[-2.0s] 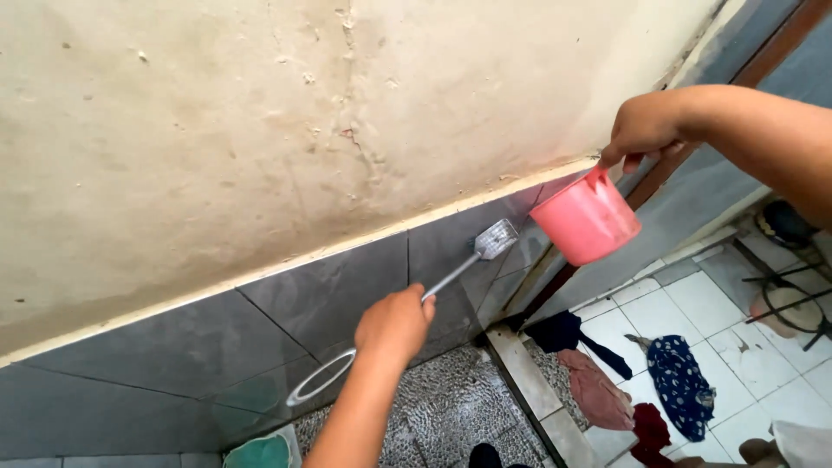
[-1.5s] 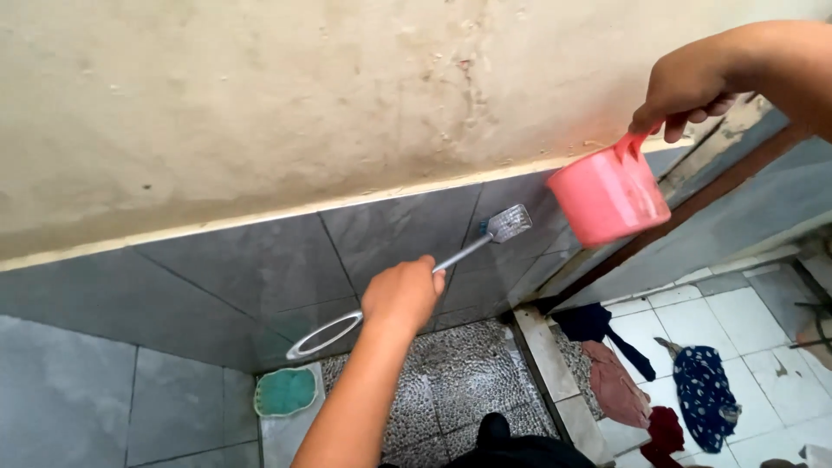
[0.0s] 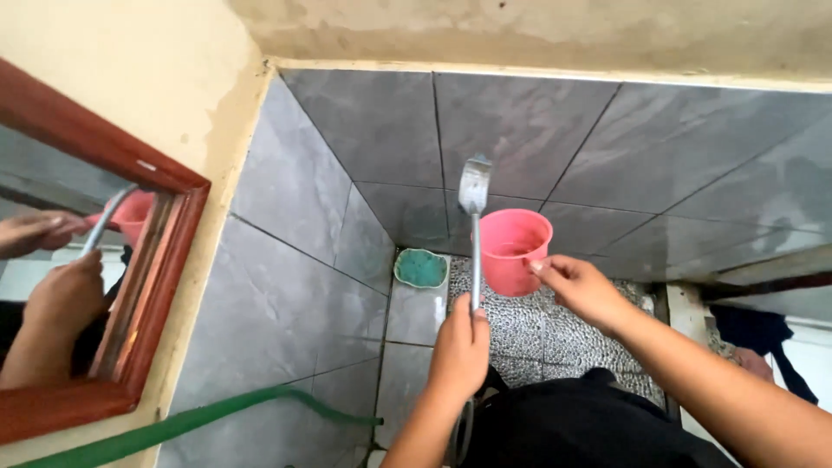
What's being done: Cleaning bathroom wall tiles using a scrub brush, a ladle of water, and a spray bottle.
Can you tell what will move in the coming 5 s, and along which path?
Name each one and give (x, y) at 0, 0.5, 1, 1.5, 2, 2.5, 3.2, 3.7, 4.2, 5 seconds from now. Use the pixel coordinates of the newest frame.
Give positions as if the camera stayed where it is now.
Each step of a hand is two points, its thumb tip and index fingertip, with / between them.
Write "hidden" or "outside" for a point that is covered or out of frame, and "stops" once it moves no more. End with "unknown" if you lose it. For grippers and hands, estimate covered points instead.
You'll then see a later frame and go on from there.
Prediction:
gray long-handled scrub brush: (476, 277) (704, 321) outside outside outside outside outside outside outside outside
pink plastic water ladle: (514, 251) (673, 275) outside outside outside outside outside outside outside outside
left hand: (479, 310)/(477, 295) (703, 347)/(684, 336) outside outside outside outside outside outside outside outside
right hand: (539, 265)/(532, 275) (714, 320)/(682, 317) outside outside outside outside outside outside outside outside

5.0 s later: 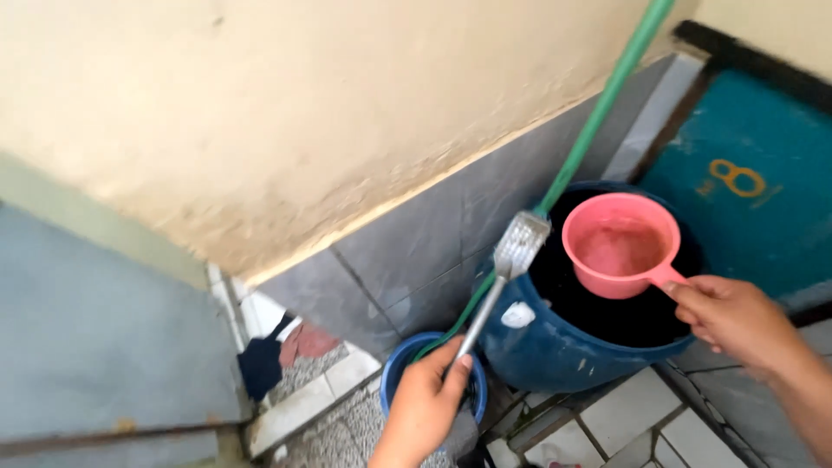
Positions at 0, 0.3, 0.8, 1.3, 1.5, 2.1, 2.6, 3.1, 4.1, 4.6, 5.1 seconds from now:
gray long-handled scrub brush: (474, 329) (377, 390) outside outside outside hidden hidden hidden hidden hidden hidden
pink plastic water ladle: (621, 246) (521, 258) (229, 467) outside outside outside hidden hidden hidden hidden hidden
left hand: (467, 358)/(467, 337) (377, 427)/(378, 399) outside outside outside unknown
right hand: (668, 285)/(681, 311) (580, 295)/(591, 311) (299, 456)/(327, 452) outside outside outside unknown

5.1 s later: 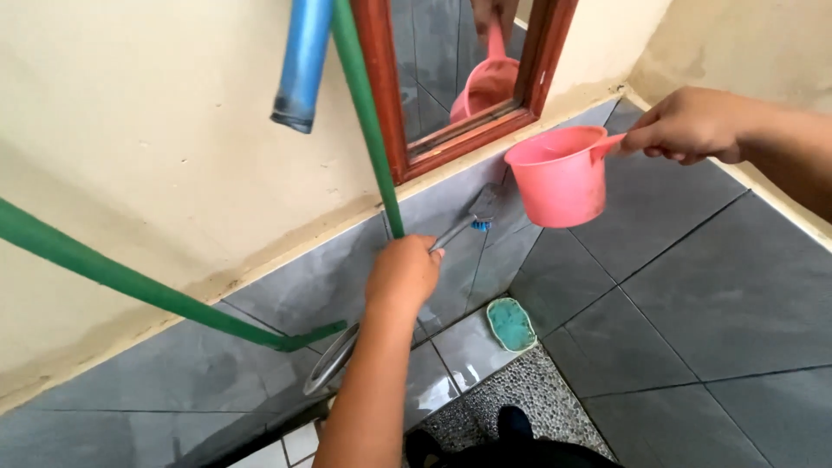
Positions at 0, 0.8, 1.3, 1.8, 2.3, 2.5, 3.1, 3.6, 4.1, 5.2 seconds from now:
gray long-handled scrub brush: (443, 239) (402, 282) (385, 288) (325, 369) (264, 380) (251, 388) (214, 422) (215, 441) outside outside
pink plastic water ladle: (560, 177) (562, 187) (494, 200) (478, 255) (411, 304) (410, 287) (349, 279) (384, 273) (321, 371) (1, 450)
left hand: (442, 251)/(435, 250) (400, 301)/(392, 297) (381, 306)/(373, 307) (319, 388)/(317, 389) (254, 403)/(260, 392) (242, 413)/(248, 409) (208, 445)/(211, 442) outside/(215, 447) outside outside
right hand: (627, 147)/(631, 158) (602, 150)/(616, 155) (523, 144)/(544, 148) (524, 225)/(538, 224) (445, 266)/(461, 267) (442, 252)/(455, 255) (358, 225)/(387, 222) (439, 232)/(424, 227) (328, 315)/(349, 305) outside/(37, 367)

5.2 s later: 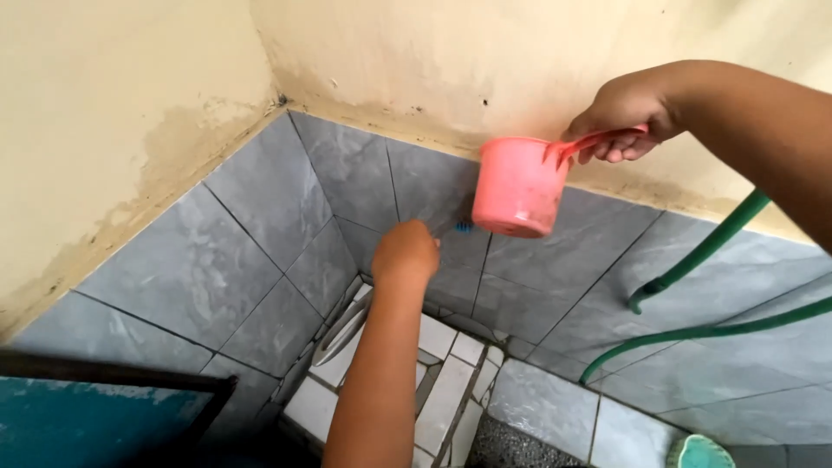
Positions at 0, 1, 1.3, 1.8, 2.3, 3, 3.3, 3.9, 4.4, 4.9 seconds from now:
gray long-handled scrub brush: (439, 233) (383, 202) (378, 236) (352, 235) (316, 193) (258, 242) (253, 325) outside outside outside
pink plastic water ladle: (520, 186) (430, 166) (472, 209) (433, 199) (364, 167) (293, 159) (288, 195) (142, 460) outside outside
left hand: (435, 242)/(424, 244) (367, 202)/(367, 207) (378, 250)/(370, 255) (340, 246)/(336, 248) (310, 208)/(308, 212) (256, 258)/(248, 265) (263, 334)/(259, 340) outside outside outside
right hand: (568, 136)/(584, 160) (466, 124)/(481, 136) (496, 181)/(518, 190) (445, 157)/(466, 149) (373, 121)/(396, 121) (271, 126)/(269, 106) (304, 163)/(325, 156) (239, 407)/(257, 412) outside outside

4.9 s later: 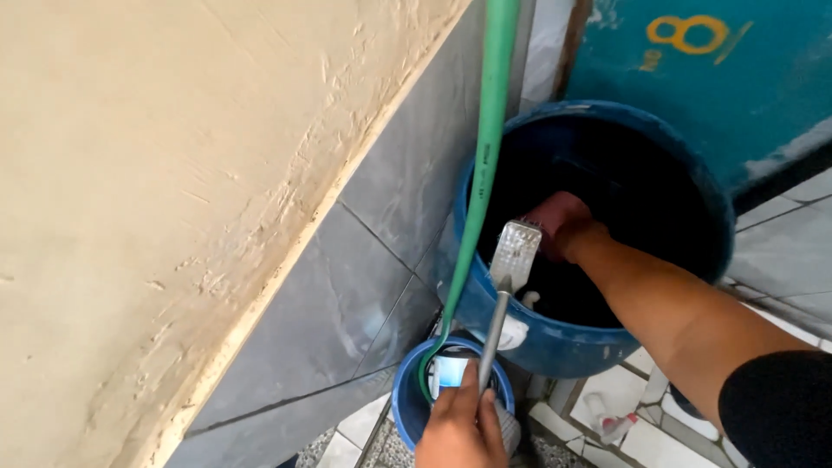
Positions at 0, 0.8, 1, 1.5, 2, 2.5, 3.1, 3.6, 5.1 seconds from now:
gray long-handled scrub brush: (490, 346) (486, 349) (488, 354) (526, 356) outside outside outside outside outside
pink plastic water ladle: (556, 220) (543, 250) (545, 247) (664, 269) outside outside outside outside outside
left hand: (488, 401)/(470, 358) (486, 400)/(467, 360) (488, 402)/(471, 362) (519, 404)/(501, 357) outside outside outside outside outside
right hand: (527, 237)/(536, 243) (548, 236)/(564, 255) (567, 231)/(588, 259) (778, 289)/(778, 341) outside outside outside outside unknown

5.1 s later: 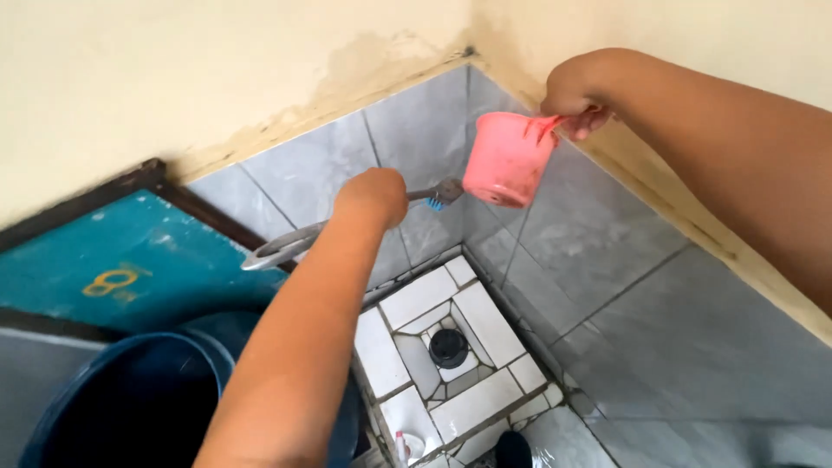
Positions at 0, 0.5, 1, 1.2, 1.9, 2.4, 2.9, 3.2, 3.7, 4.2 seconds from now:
gray long-handled scrub brush: (415, 195) (434, 244) (494, 269) (532, 295) (554, 325) (522, 383) outside outside outside outside
pink plastic water ladle: (510, 159) (560, 248) (648, 275) (684, 321) (713, 354) (746, 406) (351, 276) (93, 390) (227, 391) (262, 384)
left hand: (397, 202)/(392, 200) (406, 247)/(409, 240) (467, 269)/(468, 260) (511, 295)/(503, 280) (534, 328)/(520, 309) (508, 403)/(505, 379) outside outside outside outside
right hand: (541, 114)/(562, 135) (609, 197)/(644, 222) (740, 269)/(750, 297) (805, 316)/(815, 343) outside outside (429, 290)/(438, 284) (182, 390)/(208, 376) (220, 396)/(226, 394) (266, 374)/(271, 371)

